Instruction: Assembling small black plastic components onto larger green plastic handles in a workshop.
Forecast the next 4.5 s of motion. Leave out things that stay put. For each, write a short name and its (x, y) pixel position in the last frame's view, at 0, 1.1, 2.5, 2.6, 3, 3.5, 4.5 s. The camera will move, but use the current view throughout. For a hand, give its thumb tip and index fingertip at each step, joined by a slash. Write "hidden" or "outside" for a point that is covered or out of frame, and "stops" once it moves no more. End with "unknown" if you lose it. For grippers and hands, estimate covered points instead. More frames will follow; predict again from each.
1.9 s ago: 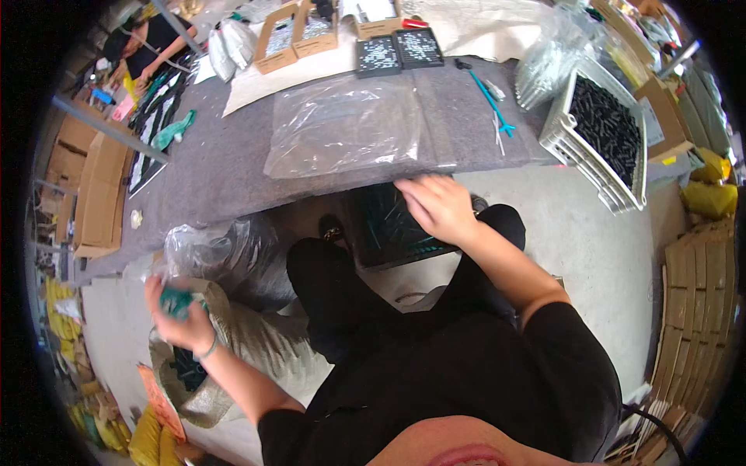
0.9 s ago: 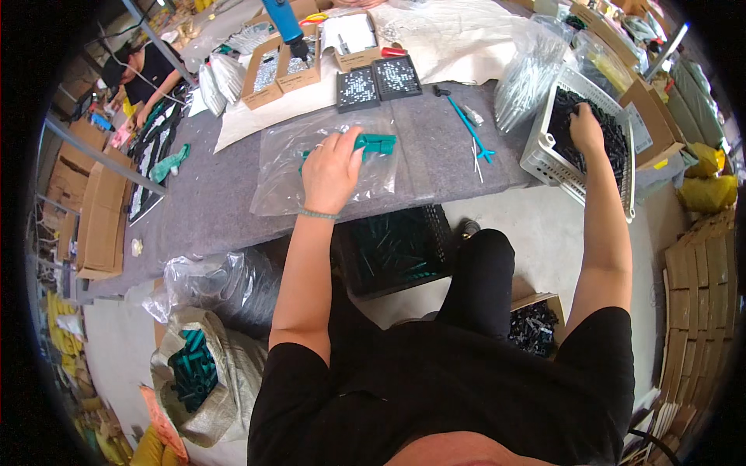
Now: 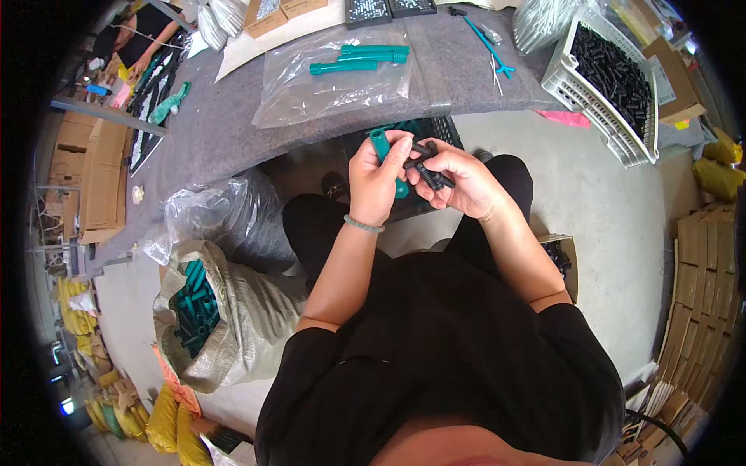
green plastic handle: (388, 161) (397, 159) (390, 172) (388, 172) (394, 178) hidden hidden
green plastic handle: (344, 66) (344, 66) (344, 66) (344, 66) (344, 66) (338, 63) (400, 174)
handful of small black plastic components: (430, 168) (435, 135) (436, 157) (433, 163) (426, 172) (478, 169) (459, 148)
left hand: (405, 140)/(408, 136) (411, 164)/(405, 146) (403, 176)/(398, 174) (402, 176)/(394, 175) (407, 180)/(398, 175) (370, 80)/(374, 68) (404, 145)/(409, 123)
right hand: (430, 155)/(416, 155) (433, 134)/(426, 127) (423, 167)/(421, 154) (421, 170)/(420, 156) (416, 173)/(419, 163) (471, 154)/(463, 146) (451, 135)/(439, 127)

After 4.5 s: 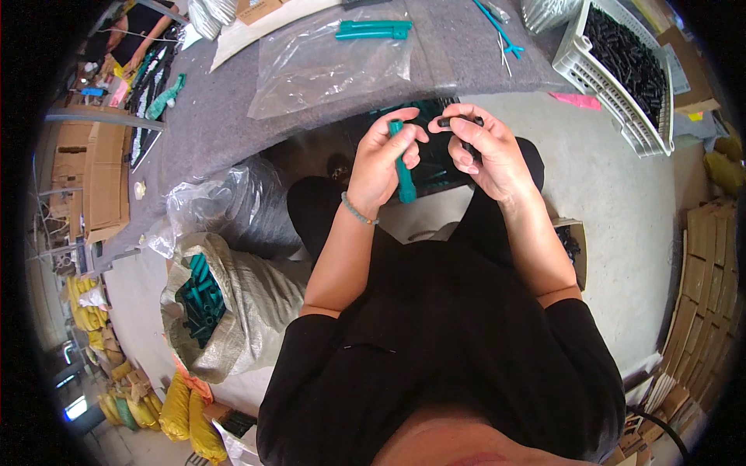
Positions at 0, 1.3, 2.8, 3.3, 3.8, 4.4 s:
green plastic handle: (401, 163) (382, 151) hidden hidden hidden hidden
green plastic handle: (372, 33) (372, 33) (371, 30) (405, 87) (420, 160) (425, 158)
handful of small black plastic components: (465, 134) (440, 165) (474, 164) (472, 137) (469, 143) (466, 153)
left hand: (406, 131)/(412, 107) (414, 171)/(411, 157) (397, 49)/(395, 39) (379, 92)/(369, 83) (431, 159)/(433, 148) (434, 166)/(432, 147)
right hand: (456, 121)/(444, 112) (444, 174)/(432, 155) (468, 145)/(457, 142) (472, 114)/(452, 109) (458, 135)/(450, 122) (451, 155)/(445, 146)

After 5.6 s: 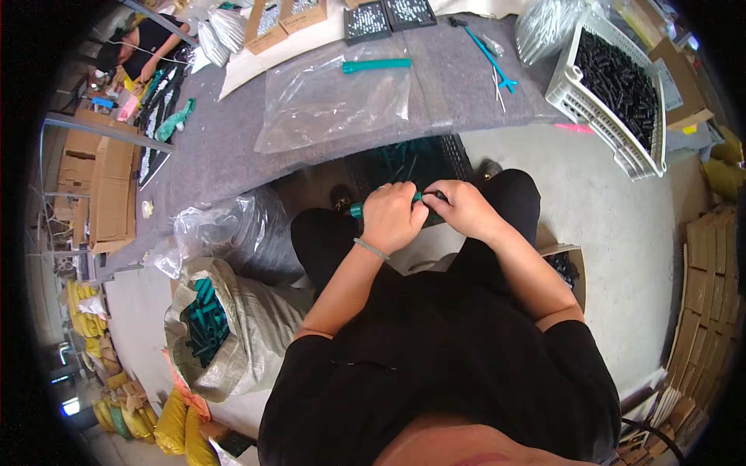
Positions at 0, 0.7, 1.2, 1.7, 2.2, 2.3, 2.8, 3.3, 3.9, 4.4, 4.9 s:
green plastic handle: (377, 65) (389, 57) (414, 184) (392, 182) (390, 192) (391, 201) hidden hidden hidden hidden hidden
handful of small black plastic components: (437, 196) (478, 172) (455, 179) (441, 193) (427, 184) hidden hidden hidden hidden hidden hidden
few small black plastic components: hidden hidden hidden hidden hidden hidden hidden hidden hidden (527, 98) (500, 135)
left hand: (420, 206)/(408, 203) (406, 64)/(402, 51) (431, 194)/(429, 174) (426, 199)/(422, 188) (421, 195)/(409, 191) (424, 201)/(410, 199) (402, 183)/(397, 154) (207, 292)/(197, 287) (240, 326)/(223, 309) (221, 331)/(208, 325) (292, 170)/(282, 147)
right hand: (428, 202)/(428, 190) (475, 163)/(464, 154) (452, 184)/(444, 175) (445, 201)/(441, 187) (432, 196)/(436, 190) (429, 199)/(440, 201) (464, 173)/(457, 167) (614, 117)/(625, 107) (589, 84)/(596, 74) (507, 87)/(508, 75) (478, 131)/(476, 122)

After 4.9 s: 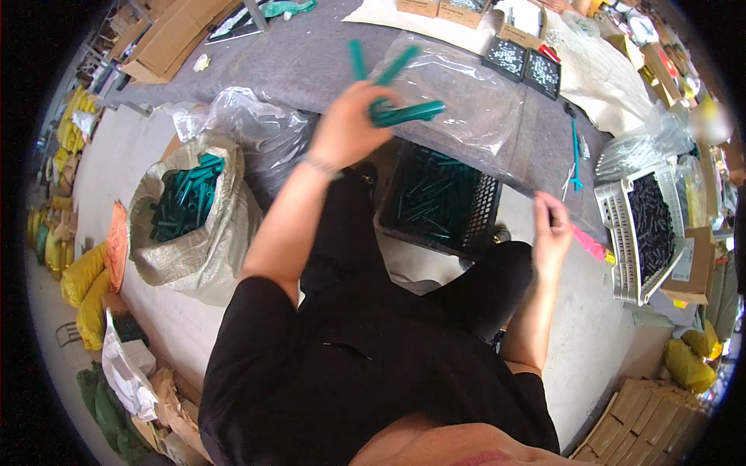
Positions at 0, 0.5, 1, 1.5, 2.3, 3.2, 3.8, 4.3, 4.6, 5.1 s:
green plastic handle: hidden hidden (455, 104) (434, 221) (439, 223) (440, 228) (410, 244) (393, 266) (391, 259) (422, 202)
green plastic handle: (410, 113) (485, 111) (476, 111) stops
green plastic handle: (394, 69) (477, 72) hidden hidden hidden hidden hidden (449, 74) stops
green plastic handle: (358, 64) (444, 59) (434, 77) stops
few small black plastic components: (550, 216) (486, 235) (478, 235) (474, 230) (485, 225) (478, 233) (450, 252) (434, 274) (437, 266) (470, 211)
left hand: (383, 125)/(392, 102) (482, 113)/(475, 93) (465, 105)/(463, 98) (440, 232)/(446, 226) (420, 211)/(432, 214) (449, 239)/(453, 226) (433, 255)/(426, 250) (420, 271)/(411, 270) (424, 268)/(408, 262) (447, 213)/(437, 207)
right hand: (537, 202)/(539, 194) (489, 229)/(487, 216) (485, 228)/(478, 221) (470, 228)/(465, 219) (486, 228)/(483, 217) (470, 235)/(469, 228) (444, 254)/(450, 248) (425, 270)/(435, 274) (427, 263)/(435, 273) (462, 206)/(454, 207)

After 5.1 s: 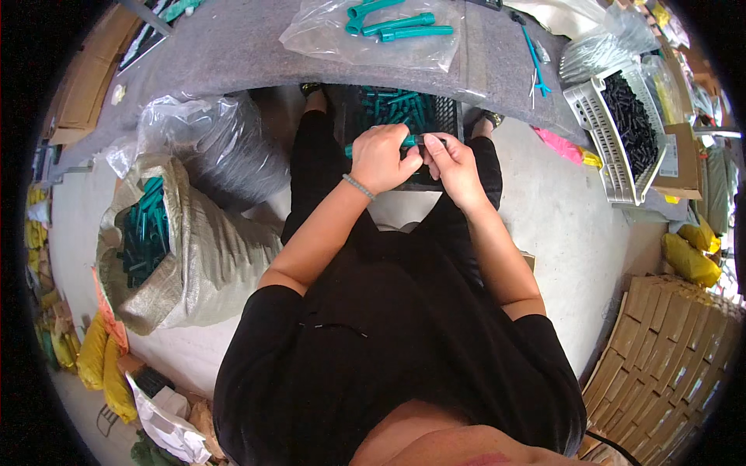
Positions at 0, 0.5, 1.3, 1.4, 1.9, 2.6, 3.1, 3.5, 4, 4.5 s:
green plastic handle: (416, 33) (416, 33) (419, 113) (411, 133) (394, 145) (384, 146) (384, 151) (405, 129) hidden hidden
green plastic handle: (359, 15) (359, 15) (359, 15) (359, 15) (359, 15) (359, 15) (359, 15) (359, 15) (359, 15) (383, 27)
few small black plastic components: (437, 142) (449, 146) (486, 128) (466, 130) (445, 149) (435, 152) (433, 153) hidden hidden hidden
left hand: (413, 150)/(400, 146) (419, 147)/(413, 127) (428, 120)/(425, 101) (428, 145)/(426, 126) (426, 159)/(420, 148) (416, 165)/(406, 154) (417, 162)/(402, 154) (420, 143)/(412, 124) (400, 87)/(406, 75) (387, 23)/(383, 5)
right hand: (427, 139)/(418, 141) (439, 136)/(437, 142) (479, 133)/(468, 128) (467, 129)/(458, 122) (440, 154)/(436, 142) (426, 160)/(425, 150) (427, 159)/(430, 149) (488, 128)/(500, 117) (602, 116)/(610, 104) (608, 116)/(612, 109)

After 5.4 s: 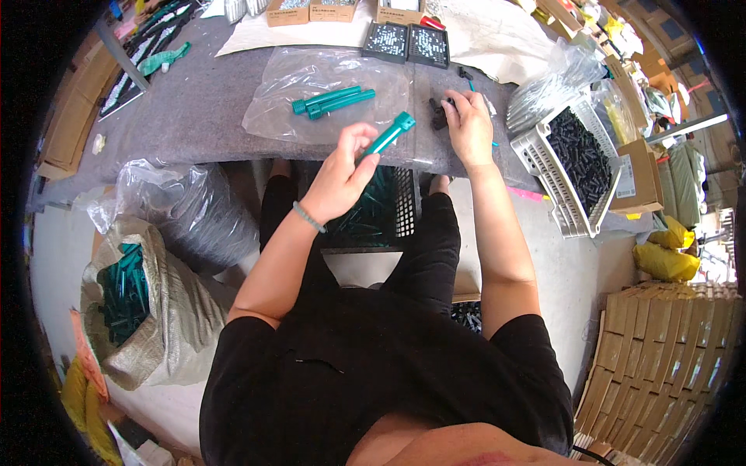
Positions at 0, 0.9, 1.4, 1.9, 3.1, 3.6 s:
green plastic handle: (342, 103) (342, 103) (342, 103) (342, 103) (342, 102) (372, 149)
green plastic handle: (386, 137) (378, 198) (365, 206) (351, 204) hidden hidden
small black plastic component: hidden (410, 188) (400, 205) (396, 204) hidden hidden
small black plastic component: hidden (456, 116) (456, 116) (456, 116) (456, 108) (450, 136)
left hand: (377, 158)/(373, 137) (390, 209)/(388, 191) (382, 213)/(379, 198) (382, 216)/(373, 207) (355, 111)/(353, 100) (376, 159)/(377, 140)
right hand: (446, 106)/(449, 93) (413, 191)/(413, 174) (401, 211)/(398, 197) (397, 212)/(395, 197) (449, 110)/(459, 109) (454, 135)/(448, 128)

